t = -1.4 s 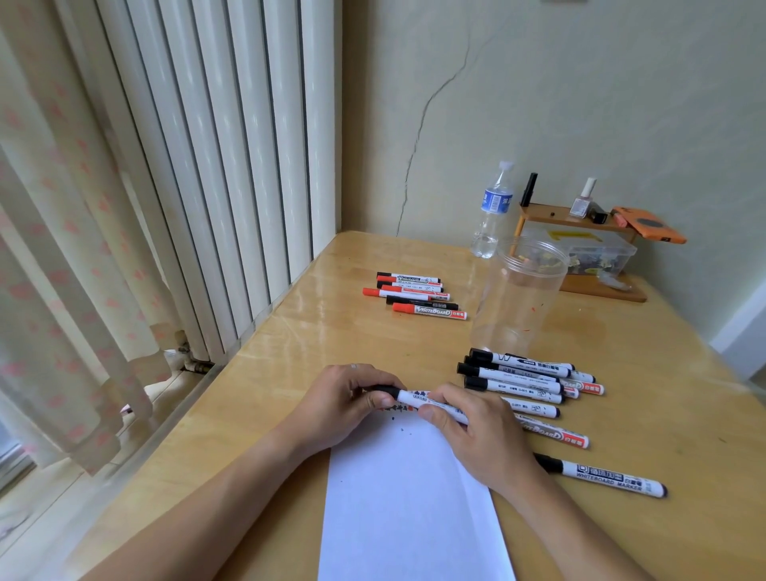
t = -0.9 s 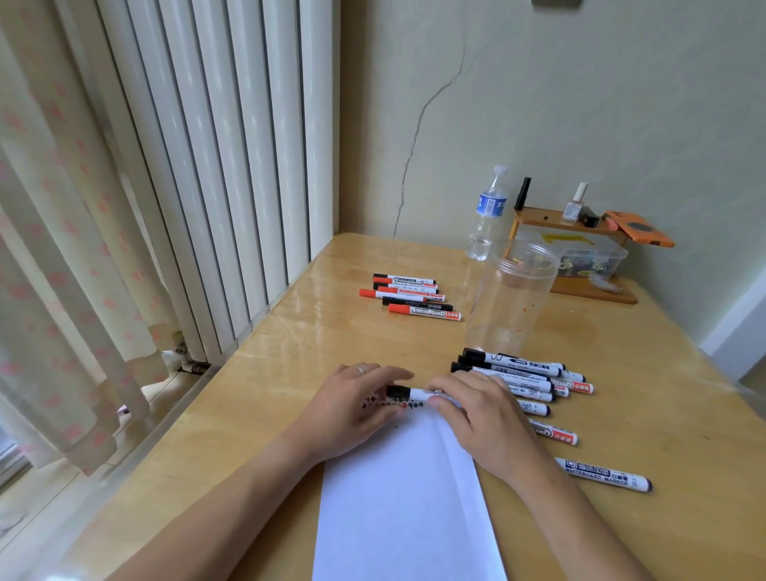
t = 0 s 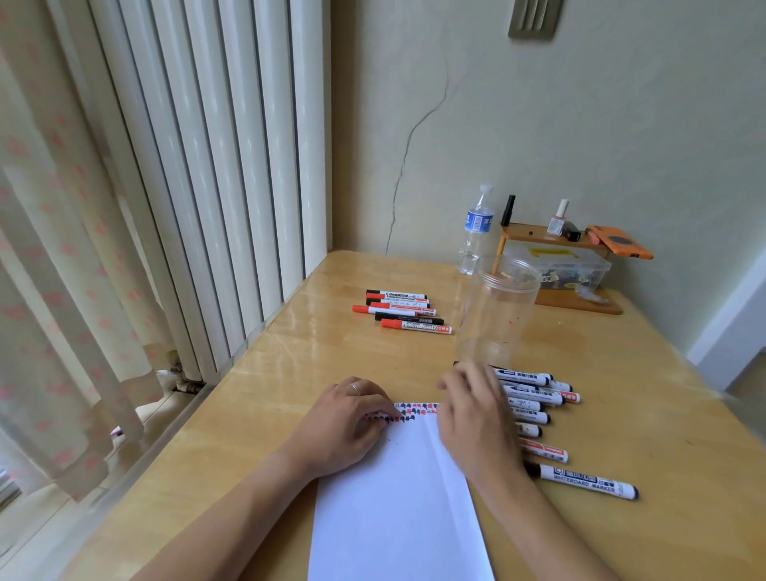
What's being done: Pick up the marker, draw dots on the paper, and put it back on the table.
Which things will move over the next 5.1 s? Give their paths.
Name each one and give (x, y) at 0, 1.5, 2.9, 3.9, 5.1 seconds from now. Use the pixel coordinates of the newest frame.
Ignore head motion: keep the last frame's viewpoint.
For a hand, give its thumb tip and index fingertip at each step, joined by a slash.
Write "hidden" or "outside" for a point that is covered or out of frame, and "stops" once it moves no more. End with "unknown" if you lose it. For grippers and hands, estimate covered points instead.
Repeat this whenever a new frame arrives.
red whiteboard marker: (416, 326) (406, 328) (392, 403) (422, 372) (442, 394)
red marker cap: (391, 323) (382, 330) (383, 399) (367, 383) (357, 371)
left hand: (379, 418)/(400, 414) (375, 332)/(378, 330) (385, 389)/(378, 401) (388, 422)/(368, 393) (374, 406)/(357, 380)
right hand: (456, 398)/(447, 393) (403, 410)/(397, 412) (384, 404)/(401, 409) (429, 383)/(422, 361) (399, 398)/(408, 404)

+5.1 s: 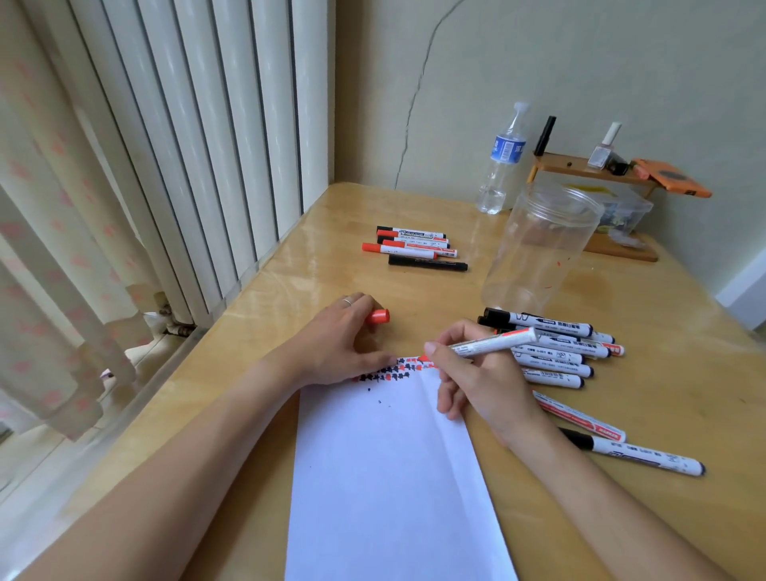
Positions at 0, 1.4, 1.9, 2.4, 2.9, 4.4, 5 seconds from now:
red whiteboard marker: (485, 345) (466, 352) (466, 351) (468, 351) (471, 356) (430, 359) (427, 365)
red marker cap: (378, 316) (392, 328) (391, 328) (392, 329) (397, 331) (388, 351) (392, 353)
left hand: (396, 357)/(373, 326) (400, 352)/(397, 303) (402, 352)/(396, 305) (388, 329)/(398, 307) (399, 335)/(406, 323) (394, 353)/(400, 346) (393, 354)/(400, 347)
right hand: (427, 349)/(438, 355) (417, 360)/(434, 368) (418, 359)/(434, 366) (420, 358)/(437, 369) (440, 336)/(427, 331) (415, 365)/(432, 366) (421, 352)/(430, 380)

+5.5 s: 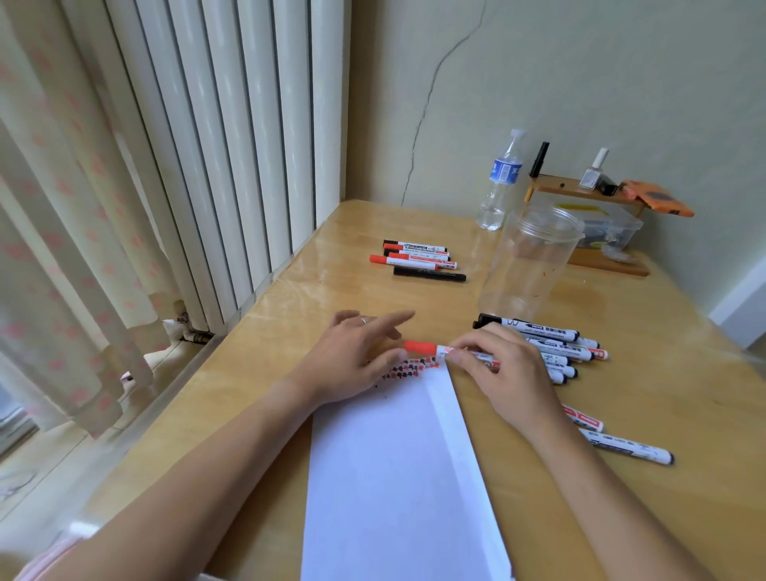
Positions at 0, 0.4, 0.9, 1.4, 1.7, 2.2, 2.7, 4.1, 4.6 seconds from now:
red whiteboard marker: (451, 355) (480, 350) (483, 360) (514, 371) stops
all-black marker: (430, 274) (430, 274) (430, 274) (430, 274) (430, 274) (430, 274) (432, 275) (412, 286) (388, 315)
slim white marker with red ends: (405, 262) (405, 262) (405, 262) (405, 262) (405, 262) (405, 262) (405, 262) (420, 290) (405, 318)
bunch of red and black markers: (418, 252) (418, 252) (418, 252) (418, 252) (418, 252) (418, 252) (418, 252) (415, 276) (391, 300)
red marker cap: (420, 349) (449, 343) (453, 357) hidden hidden hidden hidden hidden hidden
left hand: (406, 348)/(412, 313) (386, 334)/(388, 317) (383, 331)/(386, 327) (384, 331)/(386, 334) (381, 332)/(386, 333) (403, 287)/(405, 260) (407, 282)/(409, 267) (413, 292)/(400, 273) (394, 322)/(391, 285)
right hand: (453, 352)/(454, 354) (478, 353)/(481, 349) (490, 363)/(490, 359) (414, 367)/(411, 355) (411, 366)/(409, 362) (411, 364)/(408, 359) (392, 333)/(407, 338) (405, 320)/(413, 326) (405, 326)/(402, 305)

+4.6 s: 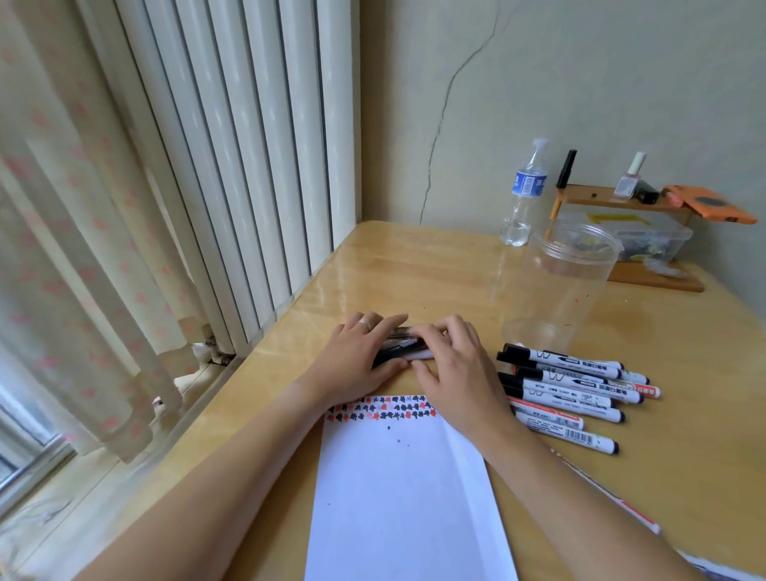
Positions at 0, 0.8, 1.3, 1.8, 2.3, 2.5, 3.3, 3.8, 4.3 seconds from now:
all-black marker: (401, 349) (412, 340) (407, 345) (401, 348) (420, 331) (419, 337) (479, 383) (487, 385) (488, 386)
slim white marker with red ends: (416, 356) (395, 377) stops
black marker cap: hidden hidden hidden hidden (378, 340) (364, 386) (354, 414) stops
left hand: (407, 357)/(404, 315) (400, 344)/(392, 339) (395, 336)/(385, 348) (393, 335)/(385, 350) (386, 348)/(385, 340) (370, 394)/(375, 384) (380, 414)/(398, 389) (386, 426)/(400, 392) (384, 427)/(400, 394)
right hand: (419, 361)/(416, 338) (428, 349)/(429, 335) (412, 349)/(413, 342) (402, 351)/(415, 355) (428, 339)/(421, 331) (426, 342)/(415, 325) (450, 355)/(439, 368) (435, 383)/(448, 392) (442, 396)/(455, 403)

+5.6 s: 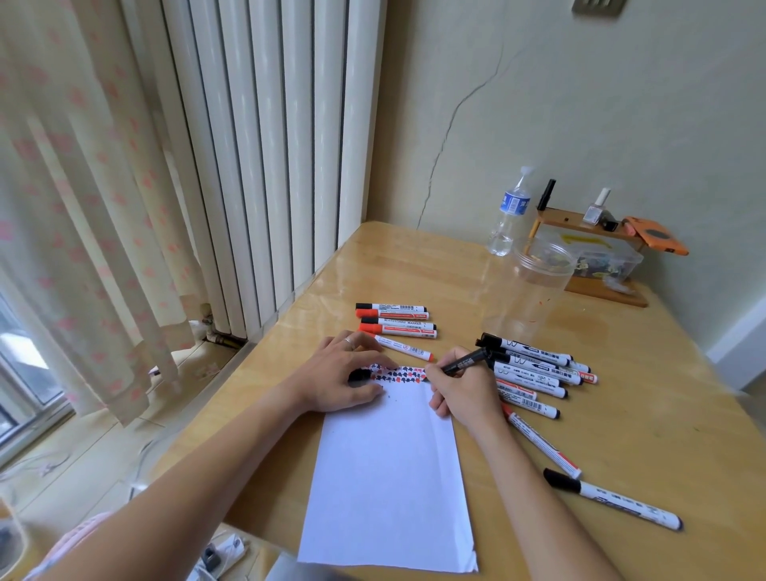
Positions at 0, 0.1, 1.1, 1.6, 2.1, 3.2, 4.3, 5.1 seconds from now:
all-black marker: (462, 363) (462, 363) (463, 364) (442, 365) (417, 368) (409, 378) (436, 363) (491, 371)
black marker cap: (359, 375) (359, 376) (360, 374) (368, 368) (374, 366) hidden hidden hidden
left hand: (380, 385)/(396, 365) (380, 385)/(396, 365) (378, 384)/(383, 364) (375, 372)/(378, 364) (371, 370)/(379, 364) (375, 371)/(386, 365) (383, 374)/(398, 356) (374, 369)/(387, 355)
right hand: (429, 368)/(438, 375) (428, 368)/(436, 376) (429, 370)/(438, 376) (407, 365)/(411, 361) (400, 372)/(401, 366) (400, 380)/(404, 380) (445, 366)/(441, 359) (513, 395)/(512, 379)

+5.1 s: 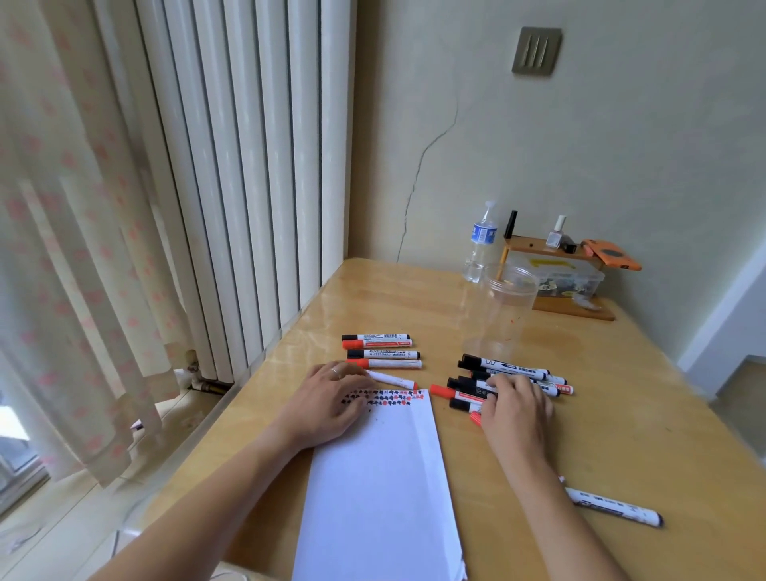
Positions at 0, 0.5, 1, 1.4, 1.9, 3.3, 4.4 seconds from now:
all-black marker: (473, 389) (490, 397) stops
slim white marker with red ends: (390, 380) (377, 372) (370, 373) (363, 387) (398, 365) (373, 400) (391, 384)
slim red marker cap: hidden hidden hidden hidden (346, 373) (346, 385) (366, 368)
left hand: (362, 396)/(375, 382) (355, 380)/(357, 351) (352, 373)/(353, 376) (354, 384)/(351, 393) (348, 377)/(351, 374) (334, 401)/(346, 372) (345, 404)/(358, 376)
right hand: (497, 412)/(494, 396) (400, 378)/(394, 375) (388, 380)/(391, 380) (365, 394)/(379, 401) (406, 373)/(400, 366) (344, 435)/(354, 394) (366, 392)/(369, 378)

